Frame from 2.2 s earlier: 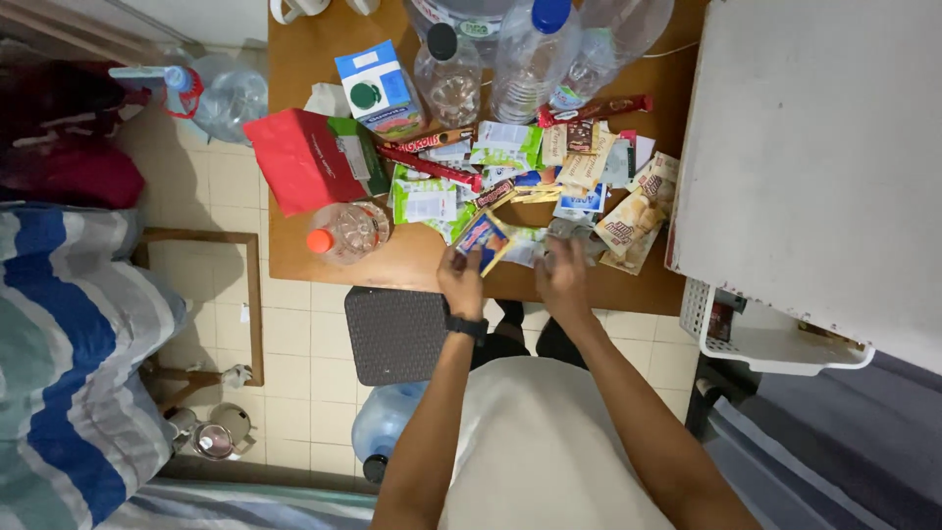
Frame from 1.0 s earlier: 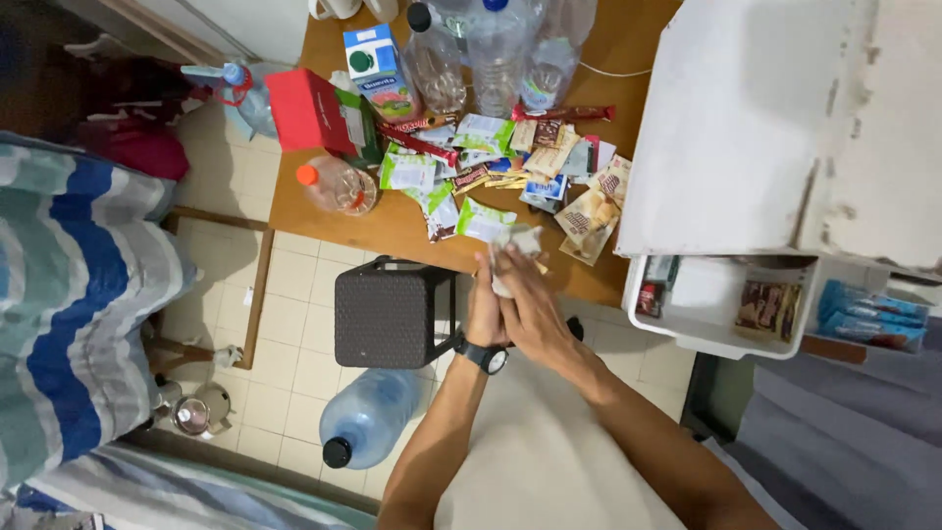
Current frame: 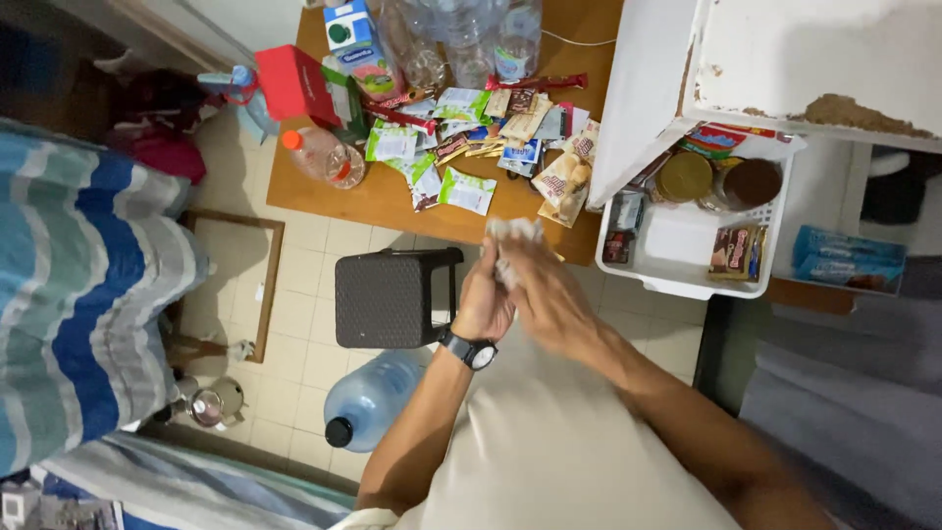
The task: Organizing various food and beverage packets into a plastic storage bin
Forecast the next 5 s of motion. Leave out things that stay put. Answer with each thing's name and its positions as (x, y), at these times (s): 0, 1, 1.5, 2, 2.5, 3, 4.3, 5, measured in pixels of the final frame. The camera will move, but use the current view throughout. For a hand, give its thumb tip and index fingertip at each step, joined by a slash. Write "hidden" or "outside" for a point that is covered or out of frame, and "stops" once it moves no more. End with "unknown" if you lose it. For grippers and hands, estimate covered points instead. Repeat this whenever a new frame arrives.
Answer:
blue and gold coffee sachet: (494, 255) (446, 223) (449, 226) (462, 212) (479, 207) (498, 205) (509, 217) (503, 214)
crumpled white wipe: (512, 241) (511, 250) (508, 240) (459, 259) hidden hidden (517, 186) hidden
left hand: (490, 225)/(518, 230) (427, 201)/(439, 208) (423, 199)/(442, 208) (429, 183)/(467, 187) (466, 151)/(522, 158) (493, 167)/(520, 162) (503, 175)/(534, 181) (501, 172)/(532, 180)
right hand: (510, 283)/(497, 249) (514, 237)/(522, 225) (534, 230)/(519, 215) (471, 265)/(442, 228) (500, 212)/(481, 177) (521, 202)/(506, 159) (527, 210)/(516, 169) (512, 214)/(496, 168)

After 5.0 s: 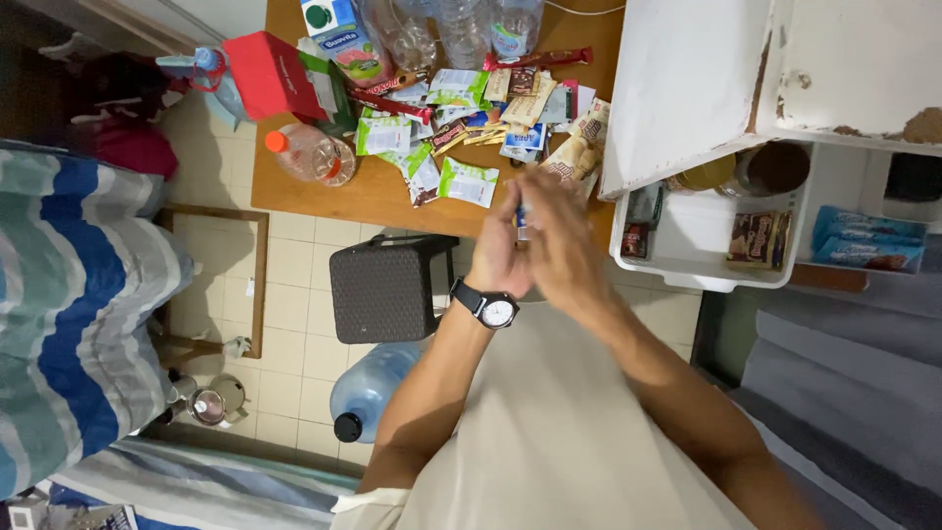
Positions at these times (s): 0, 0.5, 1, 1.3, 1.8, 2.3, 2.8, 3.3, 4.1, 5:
blue and gold coffee sachet: (523, 221) (517, 205) (511, 219) (496, 229) (506, 247) (479, 202) (480, 224) (483, 251) (495, 235) (485, 230)
crumpled white wipe: hidden hidden (545, 232) (540, 230) (531, 226) (523, 222) (540, 203) (537, 216) (520, 203) hidden
left hand: (519, 175)/(554, 183) (480, 182)/(515, 183) (510, 212)/(474, 173) (447, 190)/(516, 174) (487, 198)/(507, 224) (440, 187)/(475, 191) (443, 186)/(475, 207) (455, 204)/(509, 189) (470, 198)/(493, 217) (444, 205)/(487, 198)
right hand: (534, 222)/(517, 174) (511, 260)/(491, 228) (525, 234)/(527, 200) (505, 273)/(480, 240) (520, 225)/(496, 192) (495, 253)/(471, 232) (558, 207)/(550, 183) (498, 249)/(480, 220) (516, 219)/(519, 180) (468, 275)/(444, 245)

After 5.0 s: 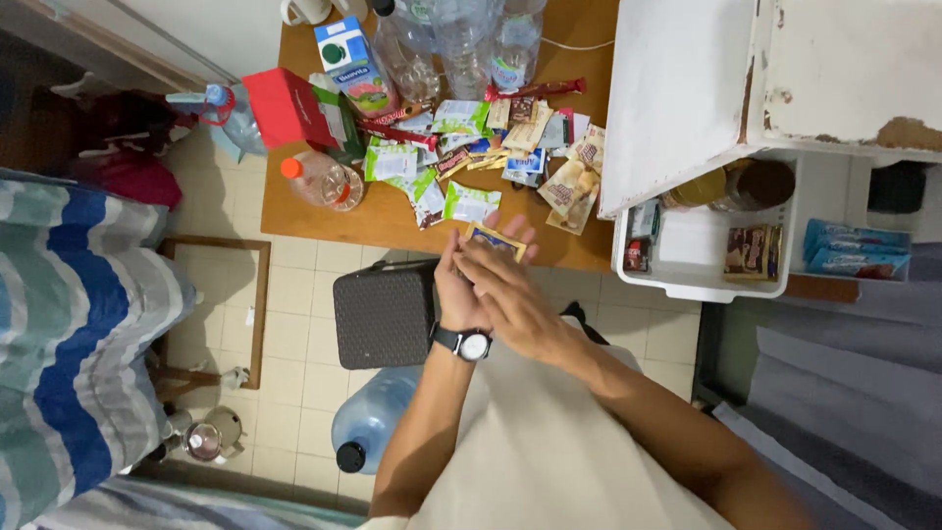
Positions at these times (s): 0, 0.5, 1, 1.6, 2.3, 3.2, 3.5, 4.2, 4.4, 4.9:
blue and gold coffee sachet: (495, 244) (477, 251) (475, 262) (486, 259) (659, 357) (818, 263) (804, 260) (810, 260) (794, 260) (778, 265)
crumpled white wipe: hidden hidden (482, 258) (521, 209) stops
left hand: (455, 222)/(496, 214) (464, 224)/(491, 214) (470, 244)/(474, 241) (495, 252)/(491, 251) (665, 331)/(651, 341) (692, 295)/(688, 305) (690, 299)/(686, 310) stops
right hand: (478, 290)/(455, 261) (490, 260)/(468, 234) (494, 260)/(474, 231) (486, 230)/(485, 215) (697, 352)/(695, 344) (847, 280)/(853, 283) (830, 272)/(834, 272) (831, 273)/(836, 274) (817, 274)/(821, 276) (799, 278)/(801, 285)

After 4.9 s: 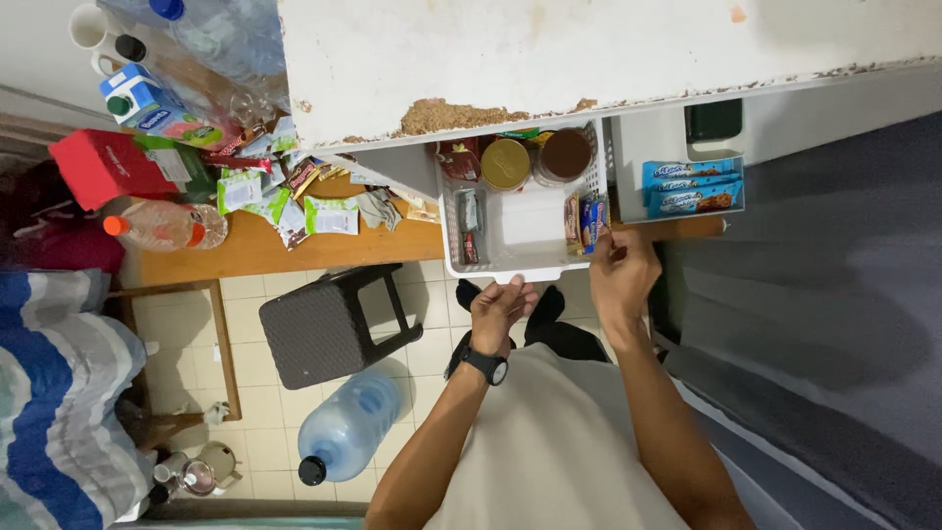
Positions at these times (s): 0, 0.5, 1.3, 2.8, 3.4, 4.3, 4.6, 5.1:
stack of brown and gold sachets: (574, 222) (574, 222) (541, 215) (556, 212) (553, 213) (544, 224) stops
left hand: (520, 278)/(525, 288) (519, 278)/(522, 291) (520, 277)/(523, 289) (518, 275)/(521, 285) (519, 277)/(523, 285) (348, 269)/(348, 259) (299, 213)/(298, 201) (306, 202)/(307, 190)
right hand: (606, 232)/(607, 239) (590, 238)/(600, 237) (520, 238)/(537, 223) (549, 243)/(544, 236) (541, 245)/(533, 235) (355, 257)/(348, 254) (320, 198)/(326, 195) (323, 163)/(326, 170)

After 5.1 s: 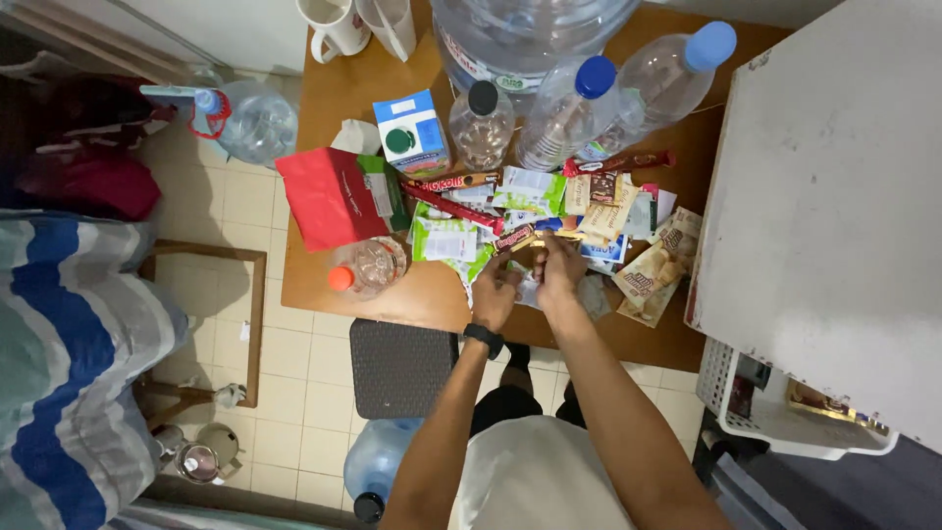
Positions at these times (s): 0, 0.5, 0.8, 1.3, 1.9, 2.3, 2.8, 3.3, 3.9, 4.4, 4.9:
crumpled white wipe: (592, 294) (592, 294) (587, 292) (574, 288) (611, 415) (629, 444) (615, 492) (609, 463) (717, 480) (679, 391) (650, 469)
blue and gold coffee sachet: (546, 227) (520, 272) (485, 293) (502, 332) (623, 467) (617, 474) (609, 485) (601, 495) (702, 526) (689, 504) (671, 453)
left hand: (516, 272)/(511, 254) (522, 263)/(523, 265) (472, 292)/(474, 286) (489, 327)/(493, 319) (604, 437)/(625, 448) (655, 509)/(678, 509) (597, 490)/(596, 451) (604, 450)/(639, 456) (693, 508)/(711, 476) (670, 467)/(693, 476) (642, 435)/(668, 438)
right hand: (544, 233)/(546, 242) (544, 306)/(542, 308) (535, 295)/(545, 282) (578, 309)/(582, 294) (642, 471)/(633, 451) (655, 523)/(646, 500) outside/(618, 517) outside/(626, 502) (719, 515)/outside (731, 464)/(735, 435) outside

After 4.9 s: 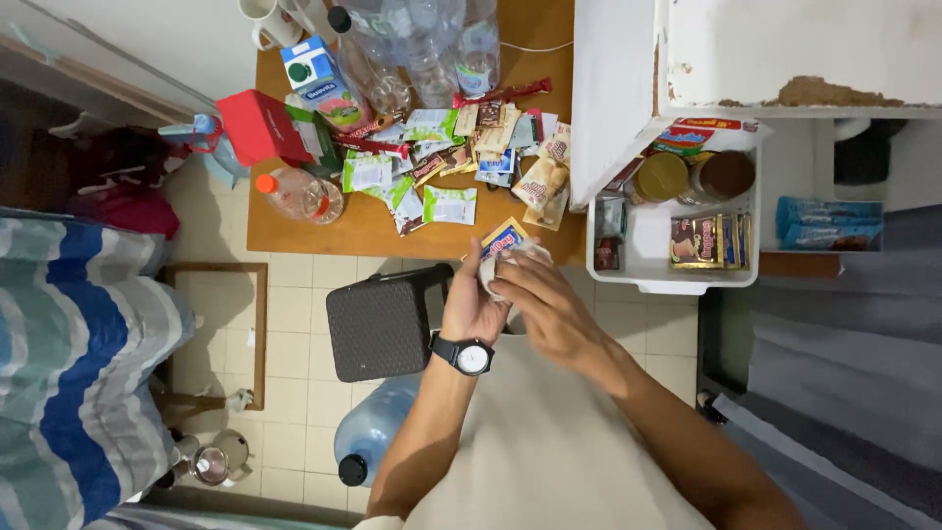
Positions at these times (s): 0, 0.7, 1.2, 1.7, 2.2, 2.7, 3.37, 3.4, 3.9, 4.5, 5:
crumpled white wipe: (500, 272) (488, 249) (492, 237) (485, 245) (546, 225) (498, 204) (472, 240) (477, 231) (491, 235) (448, 241) (475, 216)
blue and gold coffee sachet: (506, 247) (488, 279) (488, 262) (494, 267) (509, 243) (503, 247) (479, 285) (480, 275) (479, 247) (468, 269) (438, 240)
left hand: (477, 230)/(503, 236) (488, 251)/(488, 242) (470, 233)/(462, 221) (458, 230)/(483, 220) (485, 209)/(509, 196) (483, 219)/(503, 216) (455, 234)/(490, 218) (458, 234)/(492, 220) (457, 225)/(479, 223) (472, 246)/(468, 232) (422, 243)/(421, 236)
right hand: (518, 294)/(491, 285) (510, 266)/(485, 235) (491, 264)/(486, 238) (473, 283)/(476, 242) (500, 227)/(536, 224) (526, 227)/(504, 192) (475, 261)/(468, 227) (481, 252)/(475, 216) (482, 256)/(485, 237) (475, 244)/(454, 228) (486, 235)/(471, 204)

